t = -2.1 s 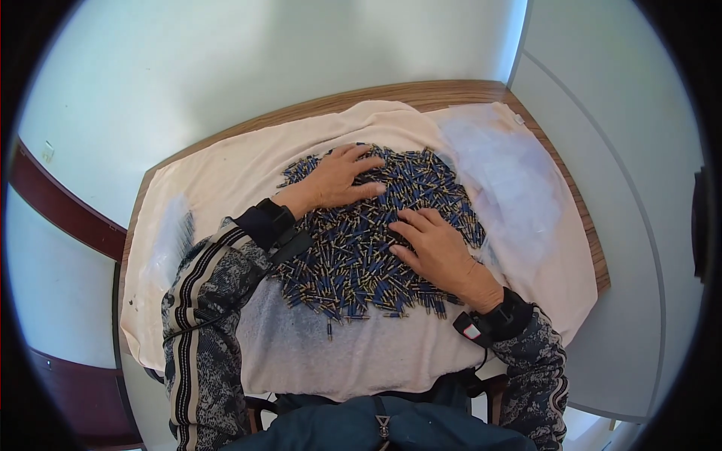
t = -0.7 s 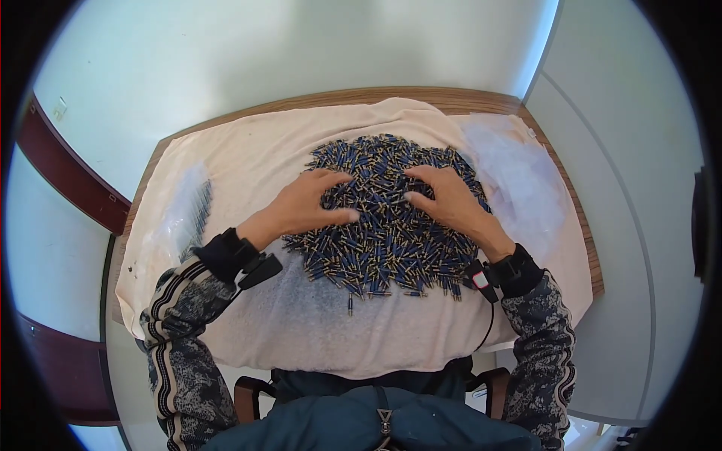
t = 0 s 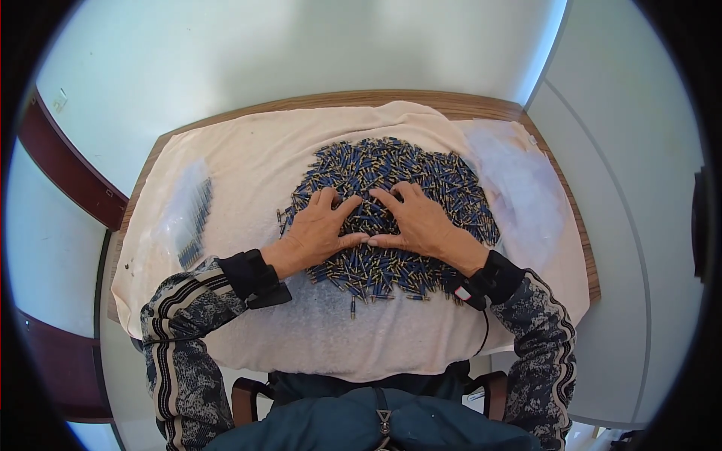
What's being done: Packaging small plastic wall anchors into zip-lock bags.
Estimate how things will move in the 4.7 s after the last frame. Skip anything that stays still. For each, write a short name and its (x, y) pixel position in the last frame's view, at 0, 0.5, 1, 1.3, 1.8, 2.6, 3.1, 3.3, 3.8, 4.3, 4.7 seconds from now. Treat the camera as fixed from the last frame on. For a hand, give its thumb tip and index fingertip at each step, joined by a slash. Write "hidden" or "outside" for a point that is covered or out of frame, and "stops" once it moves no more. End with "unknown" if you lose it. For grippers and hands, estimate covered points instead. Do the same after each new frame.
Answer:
left hand: (363, 237)/(359, 199) (377, 206)/(375, 188) (394, 217)/(395, 173) (384, 249)/(395, 200) (380, 221)/(383, 198) (390, 258)/(409, 220) (370, 196)/(374, 167) (375, 198)/(379, 169) (393, 259)/(416, 232) (376, 210)/(376, 191) (372, 201)/(369, 174)
right hand: (374, 240)/(376, 190) (395, 204)/(392, 186) (412, 198)/(410, 172) (399, 242)/(403, 194) (400, 212)/(395, 198) (407, 223)/(410, 189) (384, 217)/(375, 185) (398, 195)/(391, 170) (423, 235)/(422, 204) (430, 240)/(421, 223) (417, 203)/(413, 176)

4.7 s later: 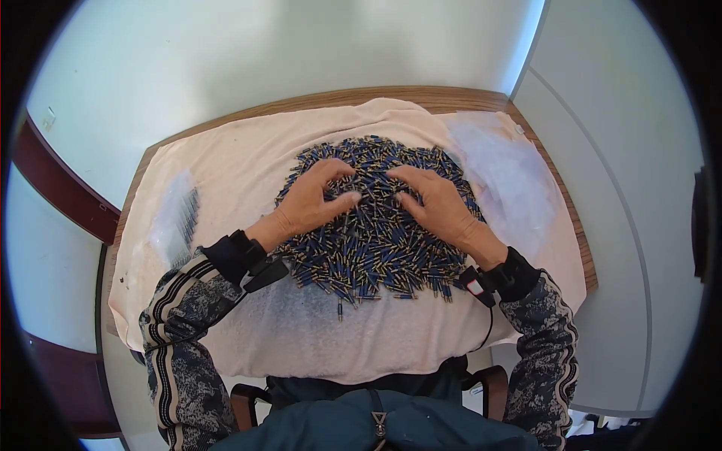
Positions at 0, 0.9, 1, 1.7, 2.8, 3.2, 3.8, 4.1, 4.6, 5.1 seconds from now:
left hand: (354, 201)/(350, 175) (373, 195)/(376, 164) (378, 202)/(381, 171) (382, 222)/(397, 187) (338, 257)/(350, 229) (356, 220)/(359, 186) (366, 235)/(366, 223) (376, 185)/(371, 160) (371, 244)/(366, 193) (376, 193)/(370, 181)

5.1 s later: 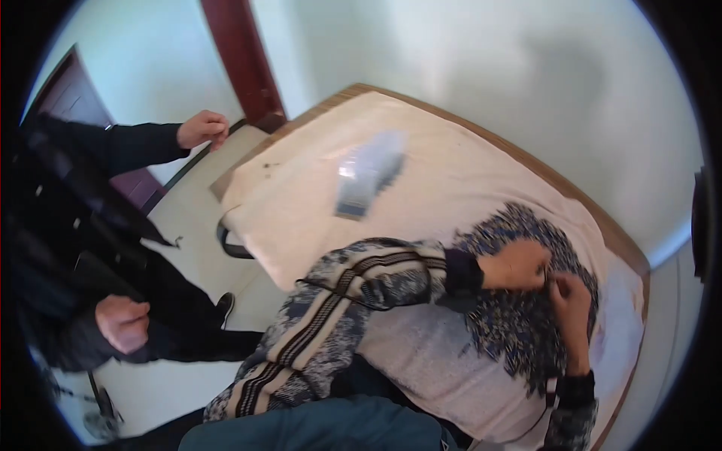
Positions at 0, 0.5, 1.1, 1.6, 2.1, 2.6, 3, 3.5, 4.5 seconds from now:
small clear zip-lock bag: hidden hidden hidden hidden hidden hidden (580, 348) (570, 360) (553, 337)
left hand: (542, 279)/(543, 266) (520, 274)/(524, 256) (520, 280)/(528, 269) (509, 333)/(511, 324) (519, 315)/(514, 313) (505, 341)/(504, 337) (508, 326)/(510, 321) (545, 313)/(542, 312) (560, 283)/(558, 272)
right hand: (553, 287)/(555, 274) (558, 298)/(560, 283) (561, 329)/(562, 318) (571, 352)/(574, 344) (578, 367)/(578, 364) (598, 349)/(600, 343) (575, 367)/(573, 362) (591, 348)/(595, 345) (587, 327)/(590, 327)

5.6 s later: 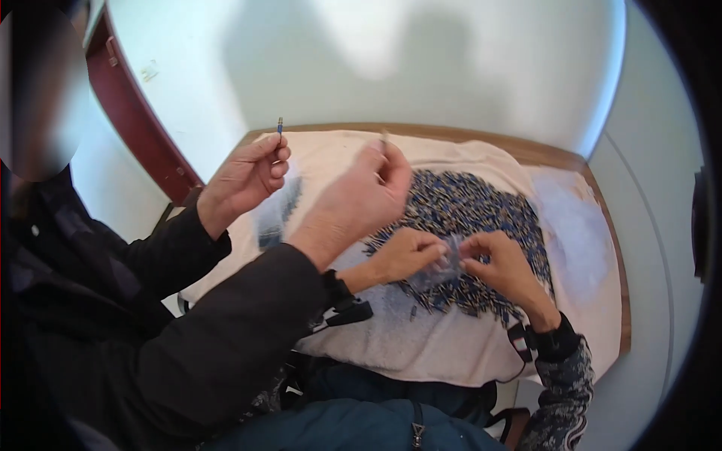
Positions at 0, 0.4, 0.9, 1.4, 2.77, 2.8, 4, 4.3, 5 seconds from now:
small clear zip-lock bag: (438, 263) (437, 258) (441, 250) (438, 258) (428, 239) (428, 239) (440, 239) (442, 244) (429, 270)
left hand: (444, 253)/(449, 258) (440, 244)/(444, 251) (446, 267)/(440, 216) (438, 279)/(447, 231) (429, 261)/(428, 215) (430, 260)/(428, 215) (440, 267)/(438, 206) (444, 258)/(438, 211) (435, 243)/(439, 252)
right hand: (468, 264)/(470, 252) (458, 264)/(458, 257) (457, 247)/(454, 256) (454, 262)/(446, 261) (474, 202)/(475, 198) (472, 202)/(473, 199) (458, 215)/(456, 221) (457, 217)/(454, 224) (445, 219)/(442, 228)

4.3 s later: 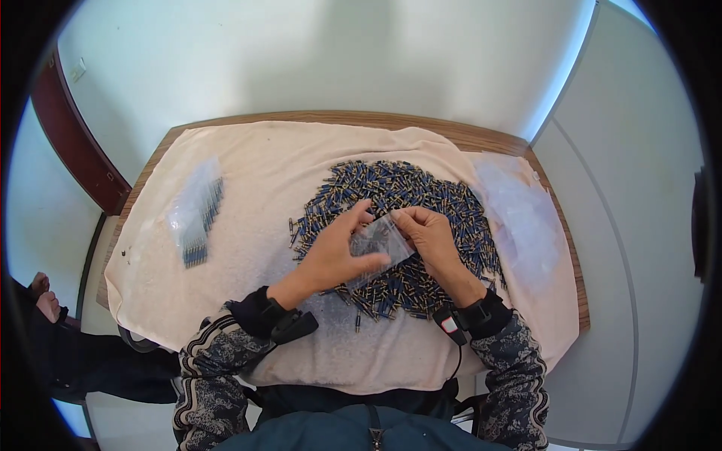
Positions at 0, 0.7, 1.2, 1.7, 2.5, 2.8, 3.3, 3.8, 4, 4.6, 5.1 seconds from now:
small clear zip-lock bag: (380, 244) (368, 274) (358, 264) (359, 270) (361, 271) (361, 271) (362, 273) (365, 272) (367, 274) (363, 274) (356, 271)
blue wall anchor with brass screw: hidden hidden hidden hidden hidden hidden hidden (383, 218) (379, 226) (363, 231) hidden
left hand: (383, 260)/(372, 208) (372, 243)/(377, 252) (354, 235)/(364, 242) (356, 240)/(364, 247) unknown
right hand: (395, 213)/(391, 220) (382, 216)/(379, 225) (404, 198)/(403, 196) (398, 190)/(400, 195) (393, 196)/(391, 195) (398, 197)/(395, 195) (378, 210)/(374, 206) (386, 216)/(386, 218) (385, 221)/(385, 222) (373, 226)/(373, 224) (412, 193)/(410, 189)

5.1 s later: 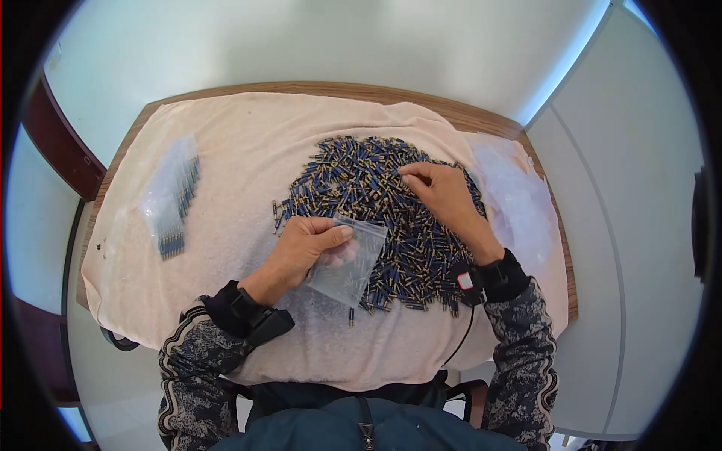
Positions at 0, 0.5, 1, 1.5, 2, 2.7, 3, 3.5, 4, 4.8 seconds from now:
blue wall anchor with brass screw: hidden hidden hidden hidden hidden hidden hidden (429, 239) (430, 236) (389, 217)
left hand: (348, 228)/(353, 237) (347, 232)/(352, 240) (348, 232)/(353, 238) (351, 235)/(353, 242) (349, 236)/(352, 244) (348, 236)/(351, 243) (347, 236)/(350, 242) (350, 238)/(351, 246) (356, 242)/(357, 247) (359, 244)/(363, 245)
right hand: (408, 176)/(405, 170) (381, 192)/(382, 185) (427, 198)/(421, 191) (424, 208)/(413, 192) (417, 220)/(408, 212) (453, 249)/(449, 240) (445, 237)/(444, 229) (435, 243)/(433, 232) (436, 240)/(433, 232) (397, 213)/(396, 203)

